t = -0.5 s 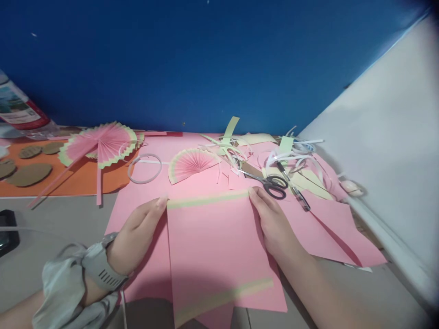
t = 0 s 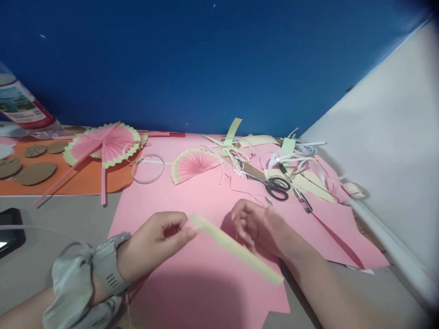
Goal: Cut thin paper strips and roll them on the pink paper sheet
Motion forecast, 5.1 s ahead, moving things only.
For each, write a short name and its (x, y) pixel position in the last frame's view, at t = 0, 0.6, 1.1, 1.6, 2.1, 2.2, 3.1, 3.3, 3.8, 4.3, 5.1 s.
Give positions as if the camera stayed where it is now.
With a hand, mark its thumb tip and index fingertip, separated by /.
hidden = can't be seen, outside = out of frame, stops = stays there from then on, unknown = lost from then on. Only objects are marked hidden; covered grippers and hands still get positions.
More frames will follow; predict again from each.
pink paper sheet with yellow-green edge strips: (218, 265) (216, 229) (215, 233) (210, 200) (211, 198) (211, 196) (218, 215) (219, 213) (221, 199) (214, 221) (201, 267)
left hand: (196, 227)/(175, 243) (148, 192)/(187, 202) (186, 203)/(183, 212) (183, 201)/(185, 196) (177, 202)/(166, 214) (176, 203)/(168, 211) (182, 218)/(184, 213) (186, 222)/(184, 226) (181, 214)/(185, 229) (172, 211)/(185, 200) (184, 208)/(179, 191)
right hand: (265, 204)/(238, 223) (245, 195)/(245, 203) (245, 203)/(241, 206) (238, 206)/(233, 212) (252, 194)/(253, 212) (251, 195)/(252, 212) unknown

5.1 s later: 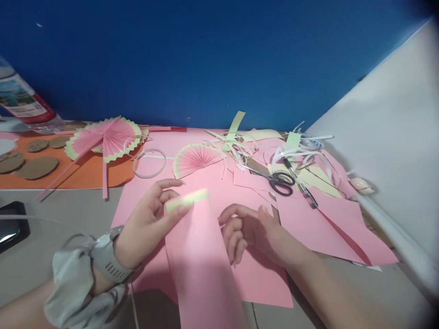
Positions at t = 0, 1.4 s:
pink paper sheet with yellow-green edge strips: (202, 260) (219, 270)
left hand: (185, 202)/(180, 185) (204, 221)/(197, 230)
right hand: (264, 206)/(223, 228) (222, 214)/(228, 226)

